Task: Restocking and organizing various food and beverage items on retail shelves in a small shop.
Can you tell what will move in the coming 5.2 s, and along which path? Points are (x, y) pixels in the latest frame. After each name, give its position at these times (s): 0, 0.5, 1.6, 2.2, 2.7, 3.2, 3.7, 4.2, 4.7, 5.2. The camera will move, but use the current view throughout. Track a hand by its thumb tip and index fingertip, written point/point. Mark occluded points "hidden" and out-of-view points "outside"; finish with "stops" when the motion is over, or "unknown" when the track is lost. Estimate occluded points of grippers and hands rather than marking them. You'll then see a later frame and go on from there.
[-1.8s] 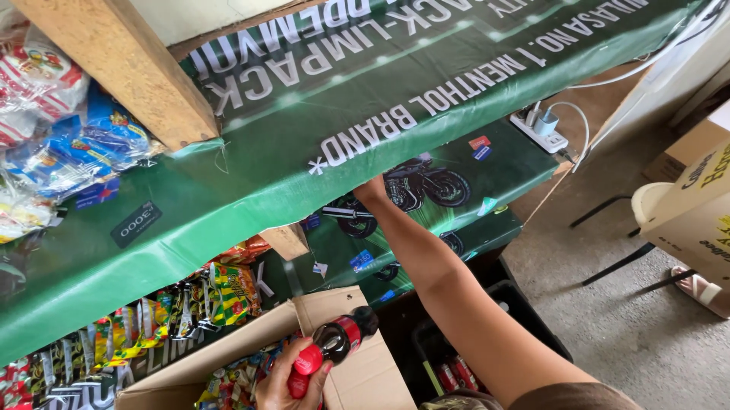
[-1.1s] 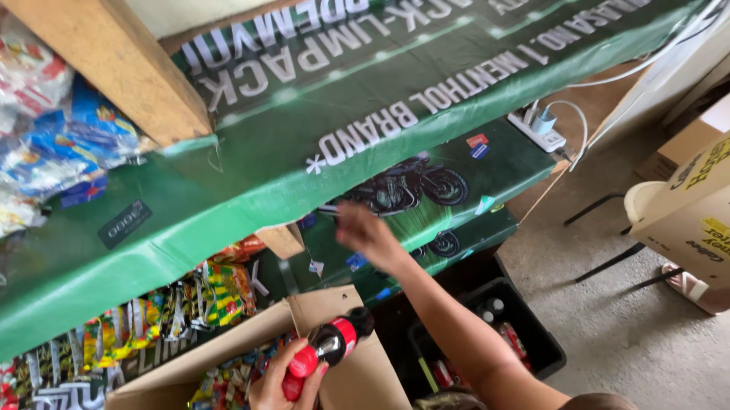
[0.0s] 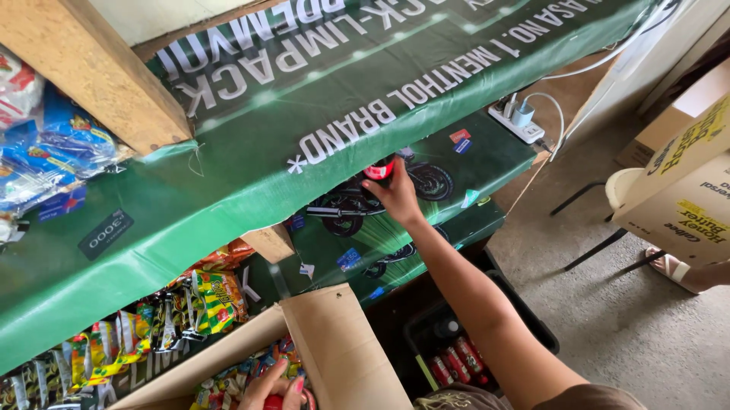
small cola bottle with red cap: (277, 402) hidden (272, 395) (378, 308) (396, 165) (393, 163) hidden hidden hidden hidden
left hand: (298, 384)/(280, 362) (291, 377)/(277, 356) (294, 398)/(282, 384) (397, 369)/(360, 334) (341, 335)/(326, 312) (335, 334)/(329, 315) (340, 339)/(336, 323) (348, 343)/(344, 327) (452, 394)/(454, 370) (444, 403)/(452, 381)
right hand: (364, 184)/(384, 156) (352, 157)/(352, 150) (352, 193)/(353, 177) (365, 320)/(363, 281) (379, 183)/(406, 150) (382, 181)/(404, 151) (379, 159)/(387, 144) (380, 164)/(382, 153) (420, 264)/(440, 236) outside

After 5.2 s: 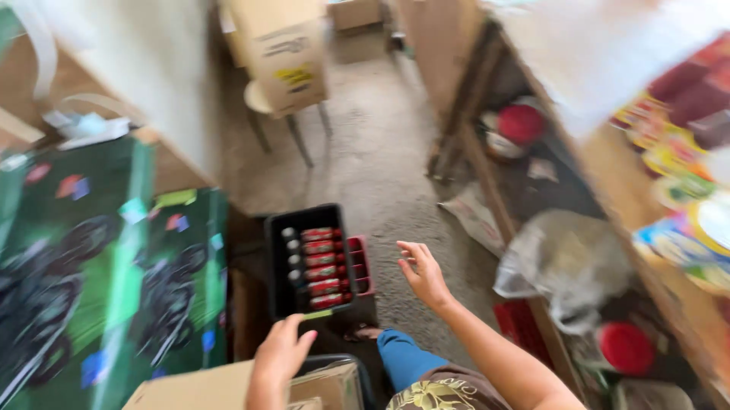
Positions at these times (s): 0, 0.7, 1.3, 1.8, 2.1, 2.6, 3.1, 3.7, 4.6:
left hand: (313, 335)/(303, 319) (487, 321)/(499, 297) outside outside outside outside outside outside outside
right hand: (402, 263)/(400, 244) outside outside outside outside outside outside outside outside

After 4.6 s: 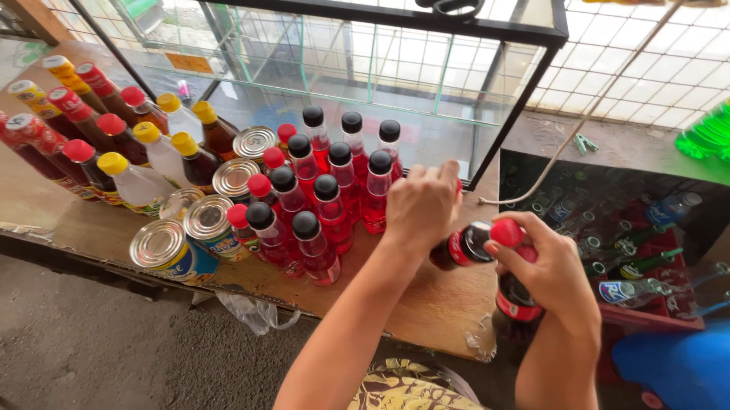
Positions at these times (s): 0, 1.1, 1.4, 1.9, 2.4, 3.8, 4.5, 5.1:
small cola bottle with red cap: (519, 303) (349, 355) (236, 393) outside outside outside outside hidden
small cola bottle with red cap: (455, 188) outside outside hidden hidden hidden hidden hidden
small cola bottle with red cap: (465, 246) (263, 387) outside outside hidden hidden hidden hidden
left hand: (456, 189)/(448, 172) outside outside unknown
right hand: (489, 247)/(496, 223) (303, 389)/(279, 356) outside outside unknown

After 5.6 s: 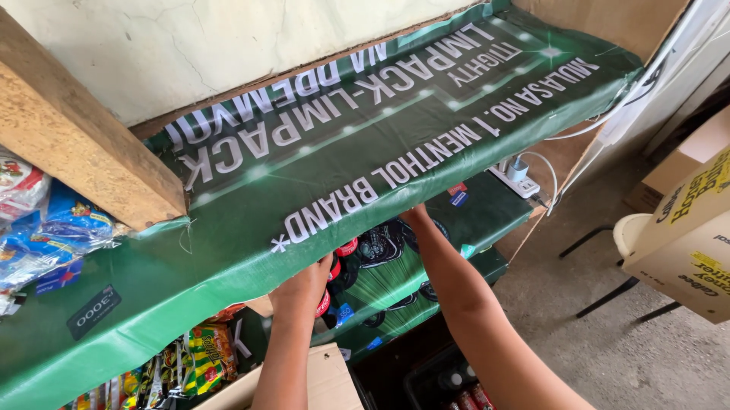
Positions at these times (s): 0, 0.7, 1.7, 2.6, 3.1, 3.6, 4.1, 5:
small cola bottle with red cap: (334, 270) (336, 269) (335, 270) (335, 273) (339, 268) (458, 195) hidden hidden
right hand: (392, 196)/(391, 188) (347, 267)/(351, 227) (420, 192)/(427, 176) (401, 224)/(405, 206) (338, 290)/(331, 242) (443, 205)/(463, 182) (443, 172)/(448, 162) (443, 189)/(452, 173)

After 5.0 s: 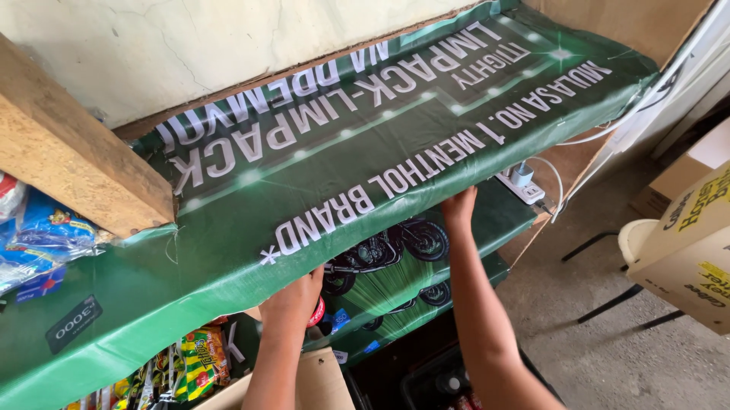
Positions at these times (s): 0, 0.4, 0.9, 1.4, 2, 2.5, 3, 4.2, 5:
small cola bottle with red cap: (316, 313) (316, 315) (444, 204) hidden hidden hidden hidden hidden hidden
left hand: (321, 254)/(307, 250) (320, 252)/(301, 251) (333, 333)/(311, 300) (335, 349)/(311, 309) (336, 353)/(314, 312) (336, 353)/(313, 313) (337, 352)/(315, 311) (345, 363)/(325, 326) outside
right hand: (436, 188)/(444, 172) (304, 343)/(313, 297) (424, 220)/(447, 199) (454, 175)/(465, 164) (460, 173)/(465, 169) (459, 168)/(461, 165) (458, 162)/(459, 159) outside outside

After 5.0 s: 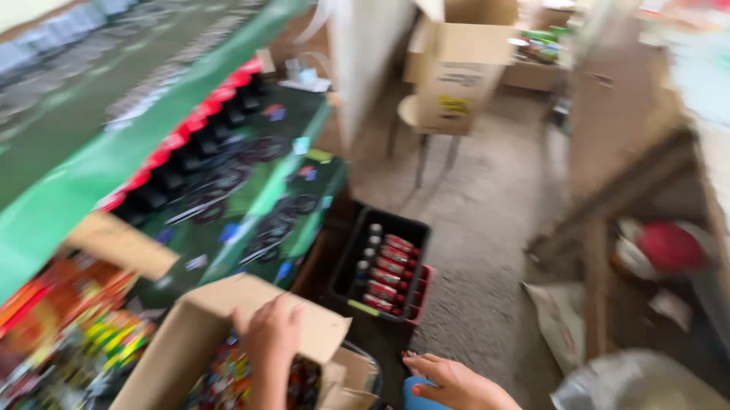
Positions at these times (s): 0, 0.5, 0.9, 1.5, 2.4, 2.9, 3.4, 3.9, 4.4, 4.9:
right hand: (414, 387)/(405, 357) outside outside outside outside unknown

